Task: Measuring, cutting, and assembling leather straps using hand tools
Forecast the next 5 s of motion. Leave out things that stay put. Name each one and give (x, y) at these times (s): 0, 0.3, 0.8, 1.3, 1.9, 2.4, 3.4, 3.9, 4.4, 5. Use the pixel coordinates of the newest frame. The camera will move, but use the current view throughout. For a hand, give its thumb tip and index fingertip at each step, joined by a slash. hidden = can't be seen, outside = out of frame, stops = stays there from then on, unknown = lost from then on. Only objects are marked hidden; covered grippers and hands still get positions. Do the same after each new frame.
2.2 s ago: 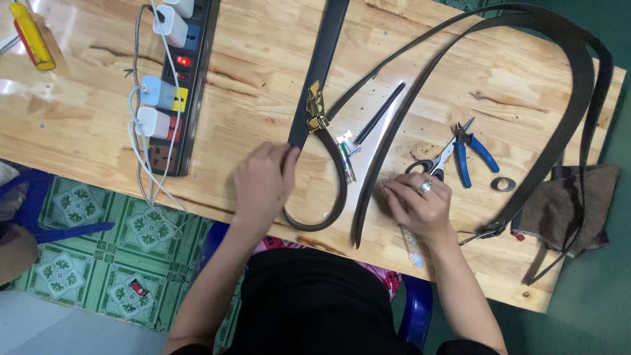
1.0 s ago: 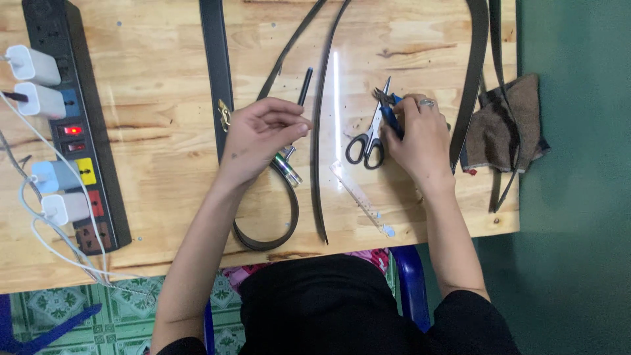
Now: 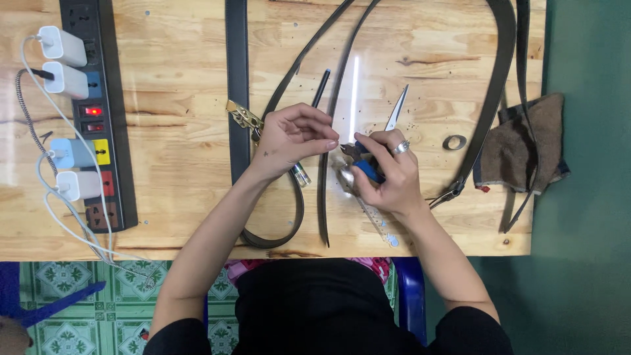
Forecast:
blue-handled cutting pliers: (362, 162) (366, 160) (362, 159) (360, 160) (359, 161) (369, 152) (436, 138) (413, 152) (404, 154) (408, 152)
silver H-shaped buckle: (293, 149) (293, 149) (293, 149) (293, 149) (293, 149) (293, 149) (335, 145) (360, 134) stops
left hand: (337, 148)/(333, 120) (339, 148)/(332, 119) (337, 149)/(333, 121) (336, 150)/(332, 124) (335, 150)/(333, 124) (286, 136)/(293, 127) (318, 132)/(320, 135) (346, 125)/(348, 124) (291, 81)/(301, 80) (274, 82)/(280, 84)
right hand: (351, 166)/(355, 137) (354, 162)/(358, 137) (352, 161)/(356, 136) (351, 162)/(355, 138) (350, 163)/(352, 139) (358, 153)/(363, 128) (420, 135)/(431, 109) (401, 150)/(412, 134) (396, 153)/(405, 135) (398, 151)/(406, 135)

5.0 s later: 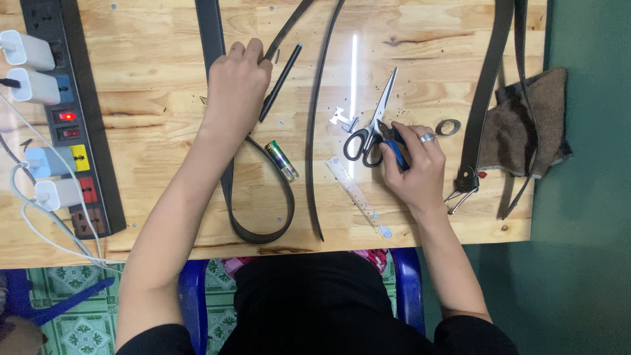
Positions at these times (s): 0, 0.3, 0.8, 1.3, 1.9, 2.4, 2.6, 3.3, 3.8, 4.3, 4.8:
blue-handled cutting pliers: (393, 145) (392, 144) (391, 172) (394, 176) stops
tiny metal screw: hidden hidden (352, 149) (363, 160) (352, 171) (349, 176) (349, 178) (341, 179) (342, 182) (346, 172) (356, 169)
left hand: (251, 74)/(258, 75) (294, 87)/(294, 88) (345, 149)/(354, 144) (359, 162)/(364, 155) (350, 171)/(350, 161) (349, 182)/(344, 166) (348, 184)/(343, 170) (340, 176)/(343, 168) (342, 184)/(342, 171) (343, 171)/(347, 161) (354, 174)/(358, 162)
right hand: (386, 143)/(393, 124) (385, 144)/(394, 123) (376, 173)/(387, 141) (381, 184)/(391, 149) stops

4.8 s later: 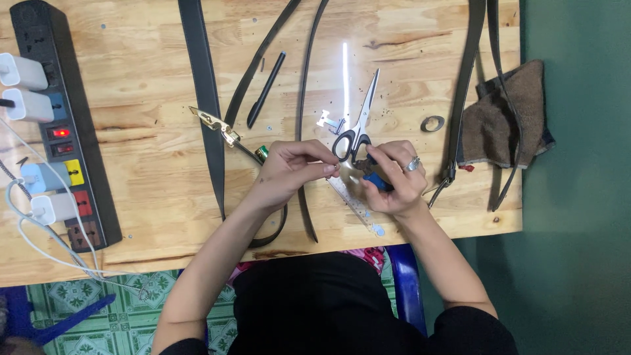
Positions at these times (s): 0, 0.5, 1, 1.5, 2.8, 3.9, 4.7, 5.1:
blue-handled cutting pliers: (373, 175) (367, 177) (366, 176) (371, 172) (368, 146) (362, 132) stops
left hand: (335, 172)/(338, 160) (342, 170)/(342, 159) (341, 170)/(340, 157) (334, 160)/(333, 149) (272, 131)/(272, 129) (248, 114)/(254, 114) (226, 108)/(234, 107) (231, 112)/(238, 113)
right hand: (362, 182)/(366, 149) (356, 185)/(359, 152) (354, 182)/(358, 151) (357, 175)/(363, 144) (374, 137)/(355, 132) (355, 134)/(362, 116) stops

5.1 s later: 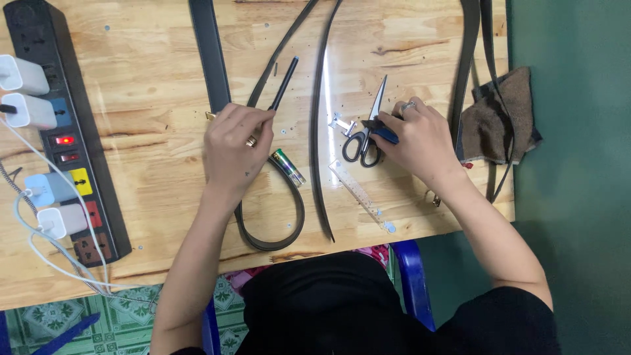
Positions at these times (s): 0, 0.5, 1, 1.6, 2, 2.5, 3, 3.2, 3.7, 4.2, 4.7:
blue-handled cutting pliers: (382, 130) (364, 154) (348, 161) (345, 164) (347, 164) (347, 163) (348, 163) (347, 164) (348, 165) (349, 164) (361, 148)
green lighter: (289, 168) (289, 168) (289, 168) (289, 168) (289, 168) (289, 168) (289, 168) (289, 168) (289, 168) (289, 168) (298, 184)
left hand: (266, 117)/(274, 118) (320, 157)/(322, 136) (315, 151)/(314, 135) (318, 157)/(312, 142) (318, 157)/(312, 144) (316, 155)/(312, 143) (316, 154)/(312, 142) (317, 155)/(312, 143) (317, 156)/(313, 145) (320, 156)/(315, 140) (298, 169)/(281, 156)
right hand: (378, 136)/(381, 115) (353, 159)/(353, 138) (333, 160)/(335, 138) (333, 165)/(336, 143) (331, 166)/(335, 144) (332, 164)/(334, 143) (332, 163)/(335, 142) (333, 164)/(335, 145) (333, 165)/(335, 146) (334, 163)/(337, 145) (351, 148)/(356, 130)

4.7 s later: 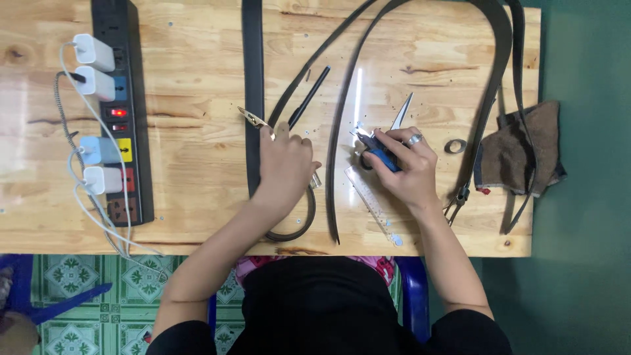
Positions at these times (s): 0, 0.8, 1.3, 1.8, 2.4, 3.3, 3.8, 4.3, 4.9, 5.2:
blue-handled cutting pliers: (377, 150) (390, 153) (381, 154) (375, 154) (373, 147) (367, 147) (366, 146) (366, 146) (368, 145) (390, 142)
green lighter: (314, 177) (343, 110) (337, 133) (338, 138) (337, 136) (339, 136) (340, 136) (339, 135) (334, 126) (320, 131)
left hand: (316, 166)/(302, 151) (336, 115)/(351, 95) (335, 121)/(345, 149) (338, 128)/(324, 156) (339, 120)/(326, 152) (342, 124)/(331, 153) (341, 121)/(330, 154) (342, 122)/(329, 153) (332, 114)/(331, 151) (322, 140)/(322, 132)
right hand: (367, 149)/(373, 133) (377, 151)/(387, 134) (367, 153)/(374, 134) (361, 157)/(364, 139) (367, 149)/(378, 151) (362, 150)/(371, 158) (362, 150)/(371, 157) (362, 150)/(371, 158) (363, 148)/(372, 157) (378, 141)/(395, 147)

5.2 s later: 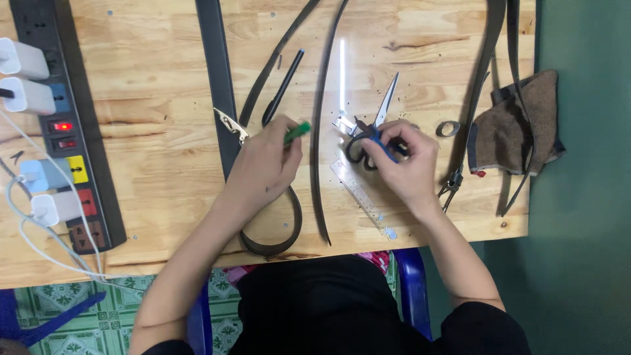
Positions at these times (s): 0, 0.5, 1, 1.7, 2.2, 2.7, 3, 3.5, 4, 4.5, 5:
blue-handled cutting pliers: (376, 139) (362, 128) (358, 127) (358, 128) (356, 129) (392, 124) (416, 122) (416, 127) (429, 150) stops
green lighter: (297, 132) (303, 154) stops
black pen: (283, 88) (283, 88) (283, 88) (283, 88) (283, 88) (283, 88) (283, 88) (297, 85) (292, 104) stops
left hand: (299, 145)/(298, 134) (298, 156)/(297, 147) (297, 156)/(297, 147) (297, 156)/(297, 147) (297, 156)/(295, 146) (290, 144)/(291, 139) (282, 132)/(286, 129) (297, 131)/(292, 129) (341, 194)/(337, 183) (357, 239)/(353, 220) (349, 260)/(346, 235)
right hand: (362, 140)/(381, 145) (354, 130)/(372, 131) (350, 126)/(368, 129) (350, 127)/(369, 130) (351, 130)/(367, 130) (384, 122)/(400, 119) (405, 133)/(427, 124) (404, 139)/(423, 132) (351, 206)/(353, 206) (359, 237)/(362, 247) (353, 260)/(352, 256)

